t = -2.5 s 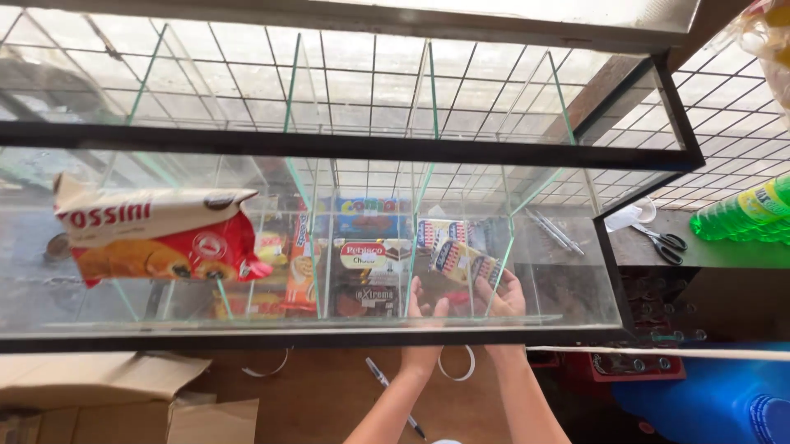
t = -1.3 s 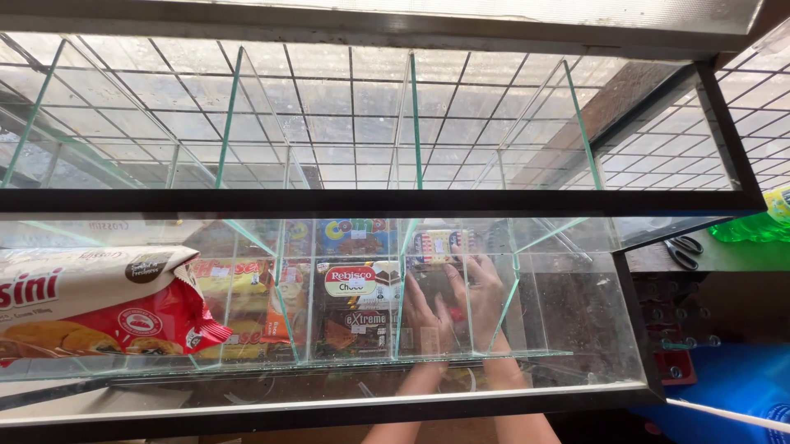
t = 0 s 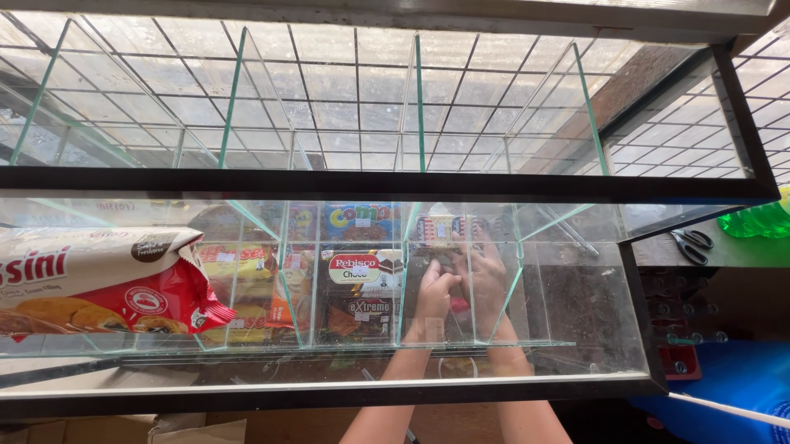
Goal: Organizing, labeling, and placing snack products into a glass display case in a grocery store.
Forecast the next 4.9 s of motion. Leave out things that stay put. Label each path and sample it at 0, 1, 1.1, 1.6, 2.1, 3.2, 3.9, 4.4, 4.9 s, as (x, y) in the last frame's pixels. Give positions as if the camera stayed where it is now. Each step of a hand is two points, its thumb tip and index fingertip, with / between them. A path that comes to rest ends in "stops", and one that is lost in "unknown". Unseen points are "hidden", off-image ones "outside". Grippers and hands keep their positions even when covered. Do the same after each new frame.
clear ballpoint pen: (384, 403) (384, 403) (384, 403) (368, 391) (419, 409) outside outside outside outside
curled white backing paper strip: hidden outside outside outside outside outside outside (380, 418) (387, 403)
single SkyFlakes cracker packet: (448, 232) (439, 248) stops
left hand: (456, 277)/(458, 255) outside/(327, 428) outside outside outside outside outside outside outside
right hand: (452, 256)/(455, 233) (388, 418)/(386, 405) (387, 425)/(385, 414) (363, 431)/(374, 410) outside/(421, 439) outside outside outside outside

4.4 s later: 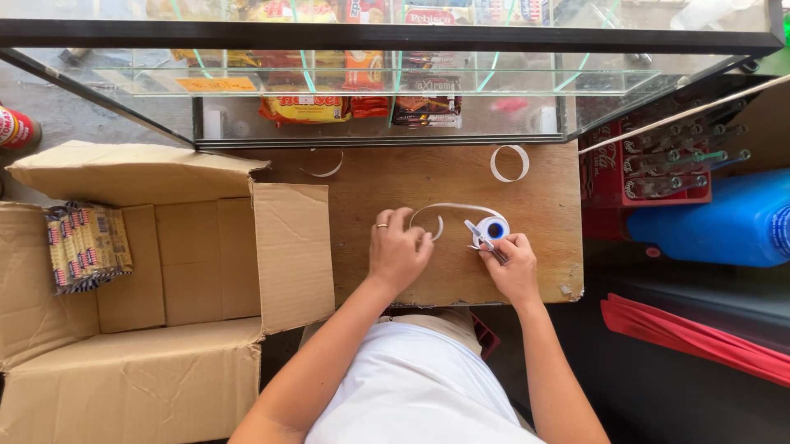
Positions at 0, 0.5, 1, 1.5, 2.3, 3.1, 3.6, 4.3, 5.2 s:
clear ballpoint pen: (484, 241) (523, 231) (513, 219) (494, 216) (496, 212) (496, 210) (499, 204) (454, 211) (459, 217)
white label roll with blue core: (494, 229) (491, 231) (491, 235) (483, 238) (485, 236) (467, 226) (478, 219) (478, 208) (478, 208)
curled white backing paper strip: (437, 206) (439, 199) (446, 202) (436, 203) (367, 183) (370, 168) stops
short strip of white price labels: hidden hidden hidden hidden hidden hidden (452, 237) (427, 236) (447, 231)
left hand: (426, 238)/(420, 234) (465, 251)/(463, 252) (446, 237)/(435, 215) (409, 210)/(404, 209) (368, 204)/(354, 178) (419, 219)/(418, 198) (433, 240)/(437, 232) (405, 235)/(416, 226) (446, 228)/(447, 231)
right hand: (484, 252)/(487, 244) (504, 247)/(507, 233) (493, 235)/(505, 222) (488, 235)/(493, 217) (489, 231)/(494, 220) (473, 223)/(480, 219) (478, 220)/(494, 214) (452, 226)/(451, 222) (456, 234)/(458, 225)

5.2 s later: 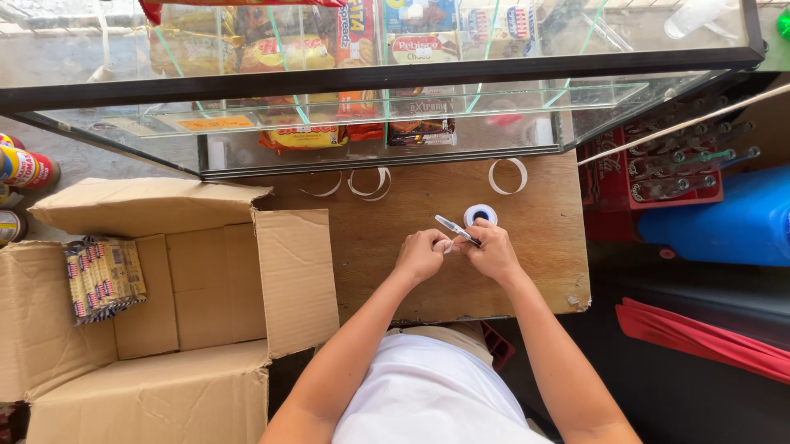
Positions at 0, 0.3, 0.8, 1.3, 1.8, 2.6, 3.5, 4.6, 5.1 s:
clear ballpoint pen: (458, 231) (468, 228) (431, 242) (420, 245) (446, 264) (422, 228) (422, 228) (428, 232) (431, 237)
short strip of white price labels: (447, 245) (418, 234) (410, 257) (402, 259) stops
left hand: (445, 243)/(447, 245) (419, 225)/(421, 225) (397, 240)/(395, 237) (387, 249)/(381, 241) (404, 274)/(402, 251) (399, 275)/(396, 253) (401, 276)/(397, 255) (400, 275)/(400, 257) (402, 276)/(401, 260)
right hand: (455, 248)/(457, 239) (458, 247)/(459, 234) (419, 264)/(429, 270) (411, 264)/(418, 269) (443, 231)/(433, 244) (405, 228)/(399, 231) (401, 227)/(396, 229) (405, 232)/(401, 234) (409, 237)/(406, 239)

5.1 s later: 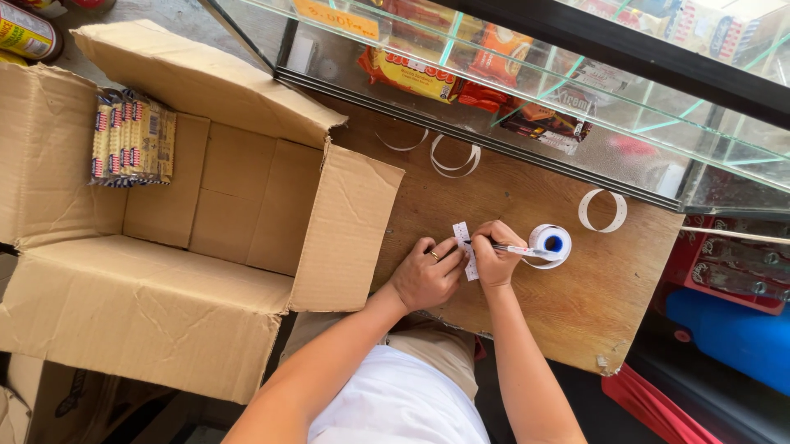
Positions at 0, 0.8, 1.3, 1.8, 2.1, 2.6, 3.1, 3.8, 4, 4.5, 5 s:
clear ballpoint pen: (513, 249) (520, 255) (516, 254) (530, 245) (498, 211) stops
short strip of white price labels: (467, 252) (467, 251) (468, 250) (469, 250) (468, 252) (466, 256) (463, 259) (497, 270) (518, 283) (528, 308) (534, 308)
left hand: (459, 273)/(465, 257) (460, 272)/(466, 255) (460, 272)/(466, 256) (461, 272)/(468, 255) (460, 274)/(469, 258) (457, 276)/(466, 257) (457, 269)/(458, 264) (494, 259)/(501, 257) (517, 272)/(523, 268) (528, 293)/(532, 290) (535, 304)/(538, 295)
right hand: (481, 235)/(477, 236) (487, 241)/(482, 243) (484, 241)/(480, 242) (492, 239)/(487, 241) (491, 227)/(504, 225) (472, 240)/(482, 242) (464, 247)/(473, 244) (508, 268)/(511, 258) (533, 286)/(539, 275) (546, 295)/(552, 283) (553, 295)/(554, 290)

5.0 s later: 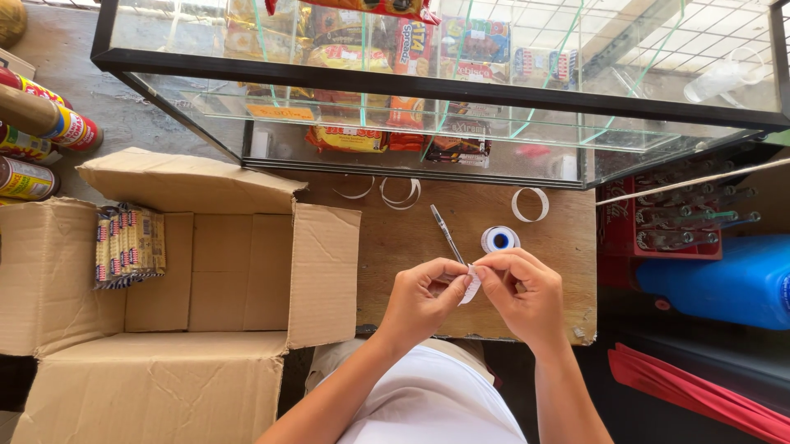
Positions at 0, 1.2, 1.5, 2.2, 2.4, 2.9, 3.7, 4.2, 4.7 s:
short strip of white price labels: (470, 285) (458, 277) (423, 281) (138, 256) hidden hidden hidden hidden (437, 280)
small white price sticker: hidden hidden (453, 280) (351, 255) (345, 253) (375, 240) (469, 229) (487, 234) (517, 227)
bunch of SkyFlakes cracker packets: (130, 245) (130, 245) (130, 245) (130, 245) (135, 229) (150, 222) (429, 244) (449, 255) (455, 266)
left hand: (469, 281)/(472, 275) (449, 273)/(447, 280) (438, 281)/(435, 281) (157, 247)/(129, 241) (131, 257)/(79, 257) (158, 242)/(108, 244) (438, 272)/(418, 250) (467, 286)/(446, 258) (459, 279)/(432, 258)
right hand: (480, 270)/(479, 266) (477, 271)/(476, 263) (464, 278)/(461, 275) (364, 265)/(361, 254) (360, 267)/(356, 252) (386, 264)/(385, 244) (456, 259)/(469, 231) (473, 258)/(485, 239) (502, 261)/(521, 232)

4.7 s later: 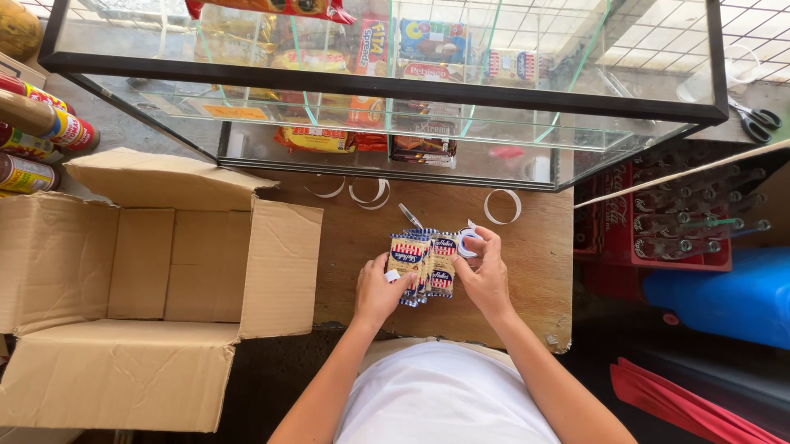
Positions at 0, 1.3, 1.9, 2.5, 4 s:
short strip of white price labels: (393, 275) (429, 292) hidden hidden (490, 138)
small white price sticker: (472, 224) (463, 245) hidden hidden hidden
single SkyFlakes cracker packet: (407, 258) (456, 226) (458, 218) (462, 196) (505, 39)
left hand: (413, 275)/(390, 253) (452, 256)/(452, 239) (458, 245)/(460, 234) (461, 226)/(461, 218) (481, 83)/(486, 91)
right hand: (454, 258)/(477, 230) (473, 249)/(471, 245) (467, 245)/(468, 241) (472, 224)/(492, 209) (515, 78)/(527, 73)

